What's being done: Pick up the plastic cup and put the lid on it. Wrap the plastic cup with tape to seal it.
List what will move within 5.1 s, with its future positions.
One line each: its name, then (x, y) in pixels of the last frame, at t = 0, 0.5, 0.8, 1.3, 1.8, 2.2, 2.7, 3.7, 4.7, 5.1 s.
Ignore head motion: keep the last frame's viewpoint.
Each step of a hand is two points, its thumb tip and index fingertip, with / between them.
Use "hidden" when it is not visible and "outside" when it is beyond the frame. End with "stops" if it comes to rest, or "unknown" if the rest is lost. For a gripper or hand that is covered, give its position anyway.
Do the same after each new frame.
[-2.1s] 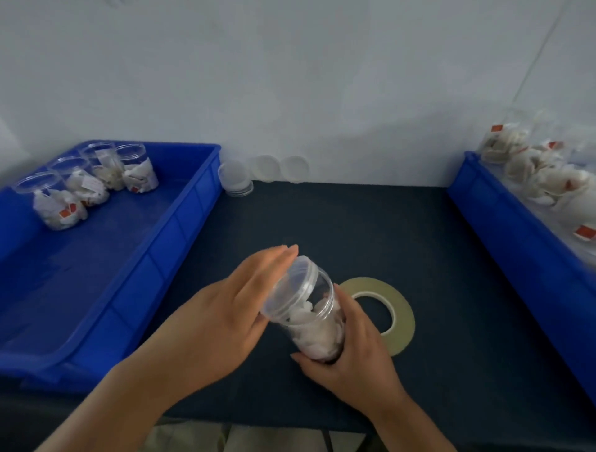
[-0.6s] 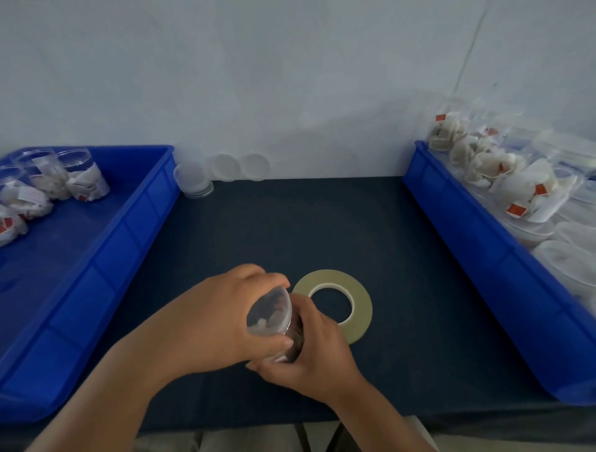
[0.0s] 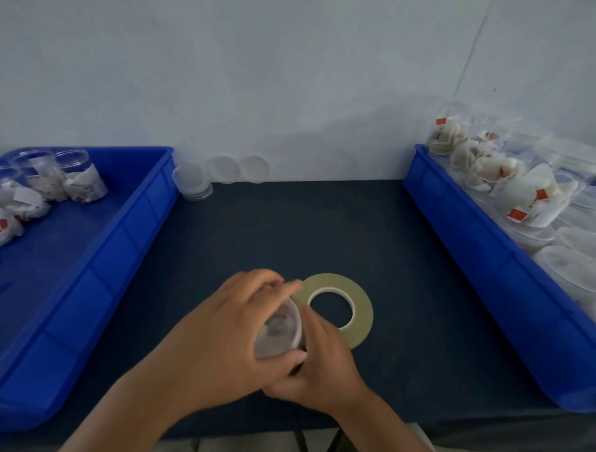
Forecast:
clear plastic cup of tea bags: (282, 343) (283, 341) (293, 340) (261, 344) (247, 318) (242, 312) (242, 312) (242, 312) (245, 334) (246, 334)
round translucent plastic lid: (275, 327) (277, 326) (291, 326) (255, 317) (244, 291) (235, 290) (235, 290) (235, 290) (247, 292) (249, 292)
yellowish tape roll: (331, 310) (331, 310) (331, 310) (331, 310) (328, 305) (338, 306) (333, 354) (299, 359) hidden hidden
left hand: (309, 362)/(309, 281) (313, 366)/(315, 310) (330, 352)/(309, 299) (285, 345)/(274, 285) (278, 332)/(268, 249) (311, 315)/(300, 271) (319, 328)/(316, 326) (262, 317)/(226, 274) (273, 316)/(247, 280) (271, 312)/(247, 278)
right hand: (260, 365)/(269, 309) (263, 365)/(275, 312) (263, 358)/(285, 303) (251, 393)/(269, 304) (315, 338)/(325, 322) (333, 348)/(337, 327) (337, 352)/(336, 305) (296, 345)/(286, 363) (274, 305)/(286, 333) (274, 307)/(286, 333)

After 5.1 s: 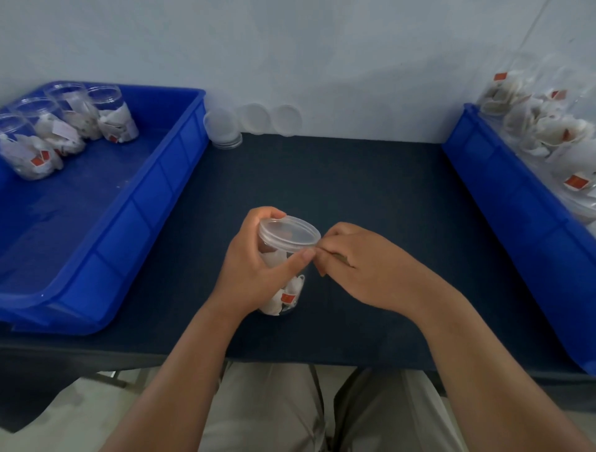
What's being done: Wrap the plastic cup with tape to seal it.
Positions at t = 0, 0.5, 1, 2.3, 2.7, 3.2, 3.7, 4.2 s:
clear plastic cup of tea bags: (284, 271) (273, 269) (274, 278) (291, 278) (291, 296) (295, 285) (295, 283) (289, 293)
round translucent plastic lid: (290, 232) (278, 225) (287, 230) (296, 235) (302, 248) (304, 245) (299, 243) (293, 247)
yellowish tape roll: hidden (332, 258) (348, 251) (351, 265) (353, 256) (358, 258) (356, 262) (349, 249)
left hand: (311, 253)/(287, 219) (284, 226)/(279, 210) (273, 221)/(287, 217) (308, 239)/(292, 211) (296, 245)/(294, 224) (288, 247)/(288, 223) (330, 266)/(286, 209) (292, 247)/(292, 236)
right hand: (314, 249)/(322, 275) (320, 256)/(315, 233) (336, 241)/(322, 232) (356, 258)/(343, 254) (347, 252)/(362, 276) (336, 257)/(360, 280) (332, 264)/(355, 283) (333, 258)/(325, 231)

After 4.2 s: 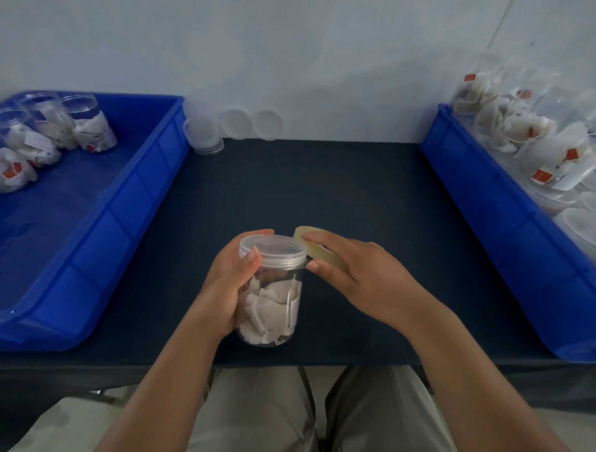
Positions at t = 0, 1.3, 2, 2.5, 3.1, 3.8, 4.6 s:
clear plastic cup of tea bags: (271, 296) (266, 300) (279, 295) (266, 283) (266, 289) (265, 281) (261, 274)
round translucent plastic lid: (273, 250) (270, 257) (285, 250) (266, 251) (275, 252) (270, 248) (268, 244)
yellowish tape roll: (326, 250) (327, 275) (339, 261) (335, 272) (337, 254) (329, 268) (349, 264)
left hand: (270, 250)/(273, 240) (263, 256)/(268, 229) (272, 261)/(271, 221) (291, 285)/(264, 211) (289, 273)/(279, 216) (295, 282)/(275, 236) (299, 269)/(265, 228)
right hand: (311, 259)/(305, 233) (297, 285)/(299, 254) (316, 267)/(313, 260) (310, 282)/(302, 256) (314, 271)/(304, 265) (307, 274)/(299, 279) (310, 258)/(302, 257)

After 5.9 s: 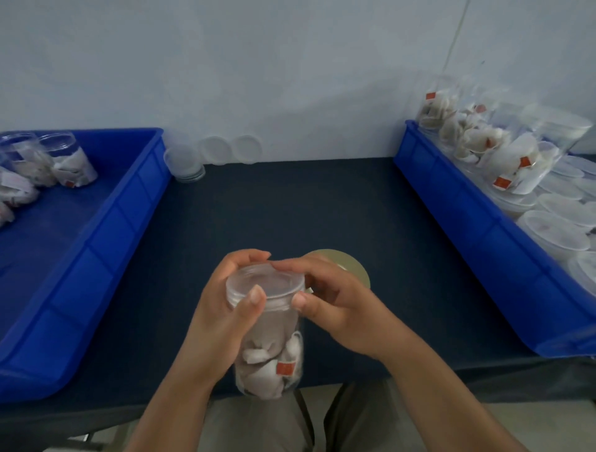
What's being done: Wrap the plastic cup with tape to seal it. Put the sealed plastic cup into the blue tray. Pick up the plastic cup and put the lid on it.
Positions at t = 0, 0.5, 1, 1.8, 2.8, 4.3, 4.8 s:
clear plastic cup of tea bags: (268, 337) (292, 331) (528, 182) (548, 186) stops
round translucent plastic lid: (265, 283) (292, 288) (586, 124) outside hidden hidden hidden
right hand: (291, 294)/(278, 266) (312, 295)/(302, 262) (565, 148)/(593, 115) (593, 146)/outside unknown

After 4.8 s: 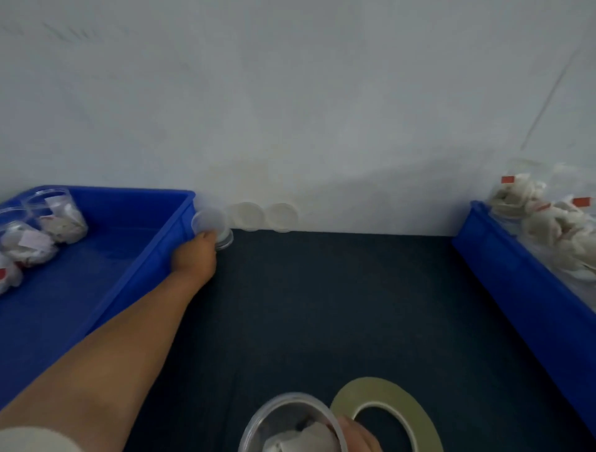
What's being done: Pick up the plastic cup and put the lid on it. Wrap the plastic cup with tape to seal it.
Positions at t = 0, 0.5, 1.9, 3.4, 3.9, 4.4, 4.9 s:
yellowish tape roll: (385, 429) (385, 429) (385, 429) (385, 429) (385, 429) (387, 439) outside
round translucent plastic lid: hidden hidden outside outside outside (267, 451) outside

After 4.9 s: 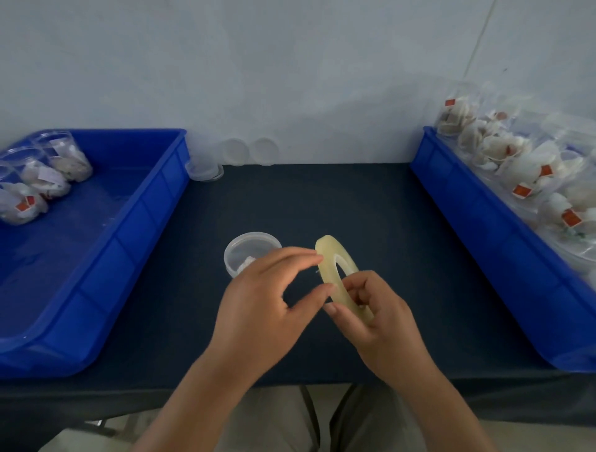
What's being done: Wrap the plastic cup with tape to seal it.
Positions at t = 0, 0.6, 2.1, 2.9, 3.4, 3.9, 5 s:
yellowish tape roll: (343, 278) (325, 311) (316, 274) (317, 276) (329, 286) (330, 285) (327, 299)
clear plastic cup of tea bags: (251, 270) (251, 270) (269, 290) (267, 292) (257, 315) (269, 323) (266, 319)
round translucent plastic lid: (252, 253) (252, 253) (271, 254) (270, 255) (266, 267) (279, 272) (272, 273)
left hand: (332, 286)/(323, 256) (302, 308)/(307, 306) (283, 268)/(265, 241) (281, 269)/(265, 248) (260, 264)/(261, 265) (266, 269)/(282, 266) (284, 274)/(264, 245)
right hand: (328, 306)/(339, 296) (319, 322)/(312, 305) (300, 271)/(303, 288) (297, 272)/(301, 287) (314, 282)/(303, 277) (309, 281)/(303, 274) (322, 297)/(314, 280)

